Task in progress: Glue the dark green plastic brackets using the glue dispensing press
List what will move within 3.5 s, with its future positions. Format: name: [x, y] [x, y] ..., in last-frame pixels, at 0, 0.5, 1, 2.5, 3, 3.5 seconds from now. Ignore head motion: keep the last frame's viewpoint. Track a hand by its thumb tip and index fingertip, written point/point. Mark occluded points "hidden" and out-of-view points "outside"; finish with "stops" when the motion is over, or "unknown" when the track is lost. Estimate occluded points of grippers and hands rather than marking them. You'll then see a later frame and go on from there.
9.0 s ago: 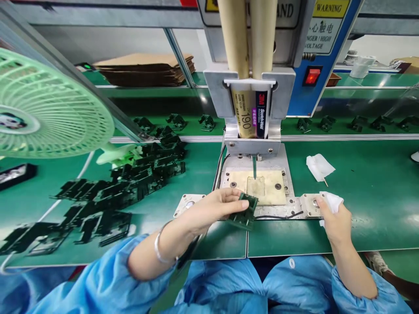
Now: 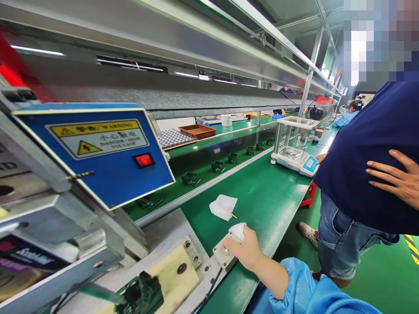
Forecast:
crumpled white wiping tissue: [238, 232] [238, 233] [247, 232] hidden [254, 279] outside
right hand: [225, 242]/[229, 236] [225, 242]/[230, 236] [231, 243]/[237, 234] [283, 168]/[288, 165] [240, 292]/[245, 282] outside

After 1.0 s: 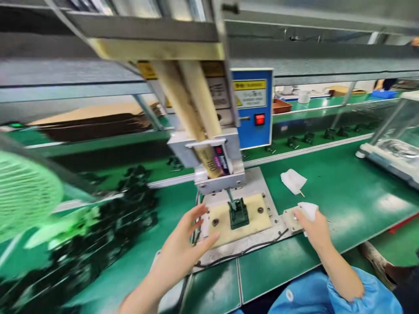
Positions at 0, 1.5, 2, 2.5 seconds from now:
dark green plastic bracket: [238, 214] hidden [215, 306] outside
crumpled white wiping tissue: [308, 210] hidden [320, 254] outside
right hand: [293, 210]/[297, 207] [387, 163]/[394, 162] [304, 254]/[307, 249] outside

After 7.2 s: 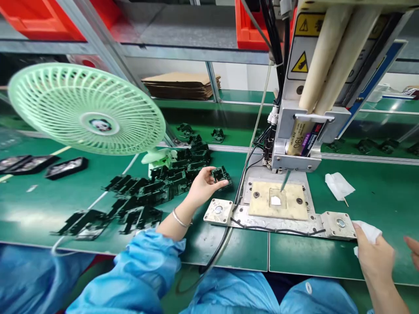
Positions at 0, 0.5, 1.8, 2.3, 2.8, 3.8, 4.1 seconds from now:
crumpled white wiping tissue: [368, 233] [361, 227] [363, 227] stops
left hand: [228, 181]/[218, 170] [222, 202]/[219, 196] [214, 200]/[218, 197] [211, 200]/[218, 198] unknown
right hand: [353, 224]/[357, 233] [345, 219]/[344, 219] [346, 219]/[349, 220] [346, 219]/[349, 220] stops

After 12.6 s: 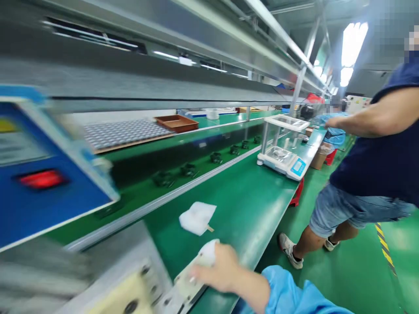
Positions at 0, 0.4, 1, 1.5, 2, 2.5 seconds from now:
crumpled white wiping tissue: [209, 251] [219, 253] [230, 242] [235, 239] [233, 243] [232, 244]
right hand: [186, 280]/[200, 269] [204, 268]/[212, 253] [215, 254]/[226, 239] [222, 247]/[230, 236] [226, 252]/[225, 247] [231, 252]/[237, 253]

